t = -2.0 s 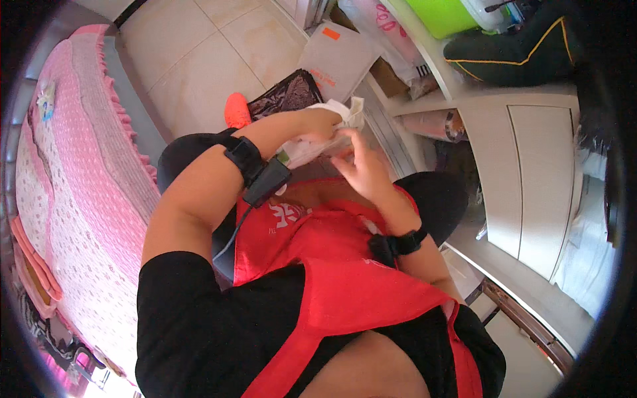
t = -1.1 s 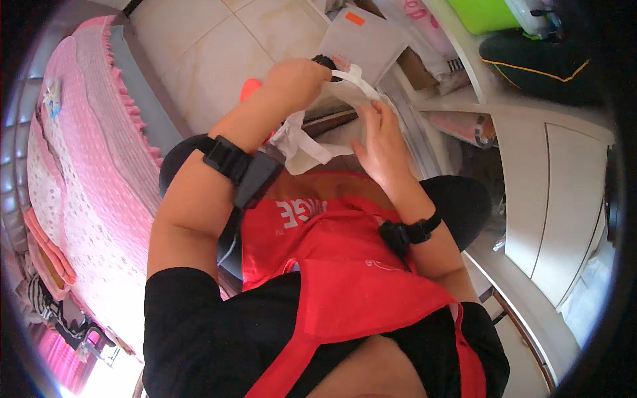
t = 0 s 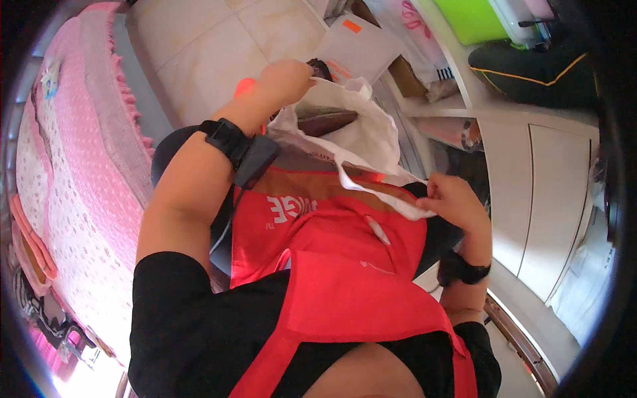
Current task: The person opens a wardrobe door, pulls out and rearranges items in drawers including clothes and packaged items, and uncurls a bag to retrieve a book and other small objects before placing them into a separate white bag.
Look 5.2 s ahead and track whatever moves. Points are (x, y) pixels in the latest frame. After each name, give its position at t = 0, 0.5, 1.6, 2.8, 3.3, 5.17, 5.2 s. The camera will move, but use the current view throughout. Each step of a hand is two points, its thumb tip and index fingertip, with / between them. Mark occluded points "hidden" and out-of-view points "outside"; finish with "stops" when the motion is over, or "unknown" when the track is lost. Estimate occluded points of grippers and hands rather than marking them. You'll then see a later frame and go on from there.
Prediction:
white printed tote bag: (340, 131) (318, 139) (319, 143) (327, 133) stops
maroon book in plastic wrap: (326, 122) (311, 137) (314, 137) (448, 82) (439, 67) (400, 89) (404, 91)
left hand: (313, 82)/(299, 78) (319, 99)/(302, 95) (298, 113)/(288, 111) (373, 40)/(398, 104) (357, 67)/(382, 38) (290, 153)/(307, 136) (292, 154)/(310, 137)
right hand: (425, 196)/(433, 194) (327, 155)/(318, 142) (331, 126)/(330, 120) (500, 159)/(512, 157) (508, 135)/(520, 126) (420, 114)/(419, 107) (421, 114)/(421, 107)

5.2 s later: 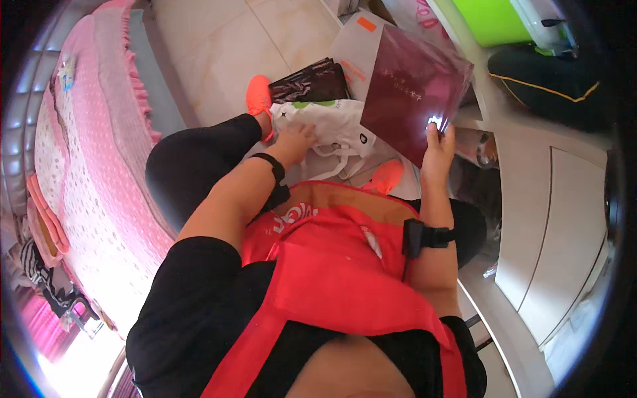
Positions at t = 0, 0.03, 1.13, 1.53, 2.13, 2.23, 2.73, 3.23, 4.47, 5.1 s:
white printed tote bag: (328, 134) (328, 134) (301, 116) (319, 145) (262, 157) (262, 157) (262, 157) (262, 157) (315, 113) (322, 99)
maroon book in plastic wrap: (413, 95) (417, 97) (381, 93) (408, 107) (412, 130) (413, 103) (410, 123) (404, 122) (391, 121) (390, 121)
left hand: (301, 153)/(319, 137) (303, 153)/(322, 137) (277, 78)/(277, 72) (316, 95)/(306, 100) (393, 110)/(417, 80) (436, 365)/(463, 373) outside outside (345, 92)/(344, 97) (305, 98)/(307, 100)
right hand: (432, 123)/(433, 115) (434, 123)/(435, 115) (412, 126)/(410, 116) (430, 146)/(430, 132) (428, 153)/(435, 143) (425, 151)/(430, 140) (428, 153)/(431, 143) (423, 152)/(425, 144) (413, 150)/(414, 144) (405, 147)/(405, 141)

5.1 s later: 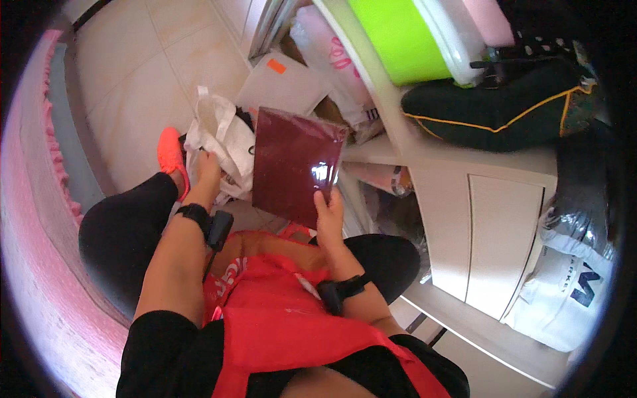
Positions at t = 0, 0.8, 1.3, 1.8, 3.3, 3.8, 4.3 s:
white printed tote bag: (226, 144) (230, 189) (240, 204) (246, 204) (256, 207) (268, 208) (252, 210)
maroon book in plastic wrap: (297, 164) (261, 130) (257, 155) (223, 149) (248, 196) (259, 200) hidden
left hand: (209, 149)/(211, 150) (217, 183)/(223, 191) (213, 197)/(222, 210) (208, 203)/(215, 215) (223, 198)/(228, 180) (261, 182)/(257, 174) (255, 205)/(244, 199)
right hand: (315, 188)/(314, 181) (293, 169)/(297, 150) (292, 167)/(292, 154) (265, 153)/(264, 141) (269, 196)/(264, 188) (275, 211)/(266, 202) (258, 202)/(257, 193)

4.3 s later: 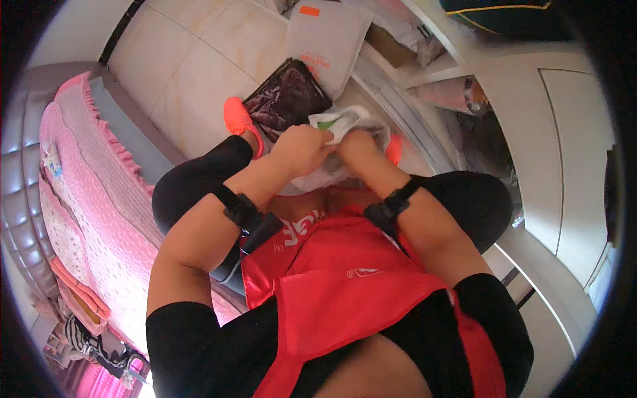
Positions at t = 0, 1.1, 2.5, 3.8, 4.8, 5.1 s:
white printed tote bag: (333, 154) (317, 143) (325, 153) (310, 150) (315, 156) (316, 161)
maroon book in plastic wrap: hidden (325, 125) (329, 135) (319, 138) hidden hidden
dark eye mask in clear packet: hidden hidden hidden hidden (316, 129) (331, 141)
left hand: (329, 145)/(318, 142) (301, 110)/(292, 111) (313, 119)/(305, 117) (299, 108)/(289, 108) (291, 107)/(279, 107) (294, 109)/(283, 107)
right hand: (336, 145)/(334, 136) (367, 148)/(362, 144) (360, 147)/(361, 123) (347, 127)/(344, 122) (337, 132)/(336, 123) (366, 156)/(355, 147)

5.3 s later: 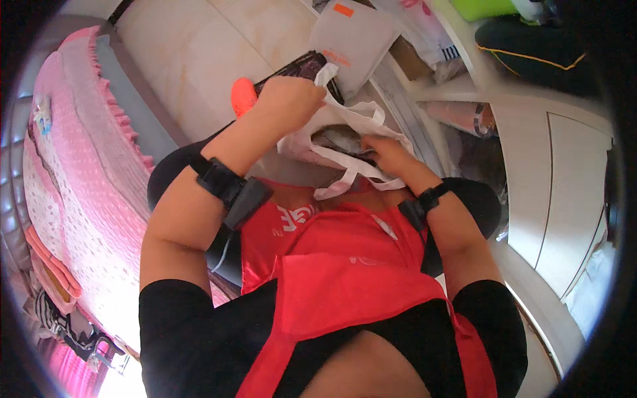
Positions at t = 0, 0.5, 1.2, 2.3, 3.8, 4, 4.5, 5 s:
white printed tote bag: (328, 154) (329, 165) (326, 165) (331, 148) (372, 140) (372, 277) stops
dark eye mask in clear packet: (340, 140) (395, 92) (398, 73) hidden hidden hidden hidden hidden
white sleeve bag with orange label: (353, 42) (353, 42) (353, 42) (353, 42) (353, 42) (353, 42) (346, 41) (337, 34)
left hand: (319, 102)/(309, 97) (314, 93)/(308, 89) (312, 93)/(306, 87) (316, 99)/(304, 98) outside (290, 6)/(289, 2) (259, 33)/(255, 30) (273, 57)/(274, 37)
right hand: (371, 153)/(363, 143) (414, 116)/(409, 93) (412, 102)/(410, 81) (351, 137)/(349, 121) (438, 138)/(443, 126) (424, 73)/(435, 60) (383, 47)/(386, 51) (417, 54)/(412, 47)

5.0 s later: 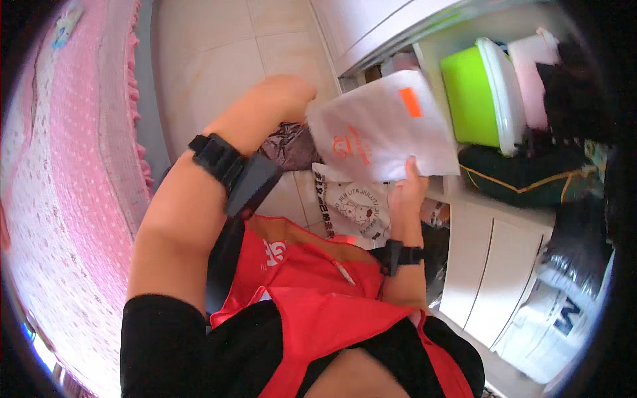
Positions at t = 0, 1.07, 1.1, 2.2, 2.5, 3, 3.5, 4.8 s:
white sleeve bag with orange label: (383, 129) (369, 209) (370, 215) (364, 224) (367, 216) (378, 225) (398, 208) (337, 161)
left hand: (304, 111)/(310, 93) (359, 183)/(366, 161) (357, 185)/(364, 163) (345, 182)/(350, 168) (342, 196)/(345, 186) (344, 218)/(349, 209) (341, 122)/(335, 117) (269, 90)/(264, 90)
right hand: (413, 154)/(409, 146) (367, 200)/(374, 190) (372, 193)/(382, 180) (388, 194)/(391, 181) (388, 195)/(392, 184) (392, 199)/(393, 192) (440, 221)/(434, 205) (471, 279)/(474, 259)

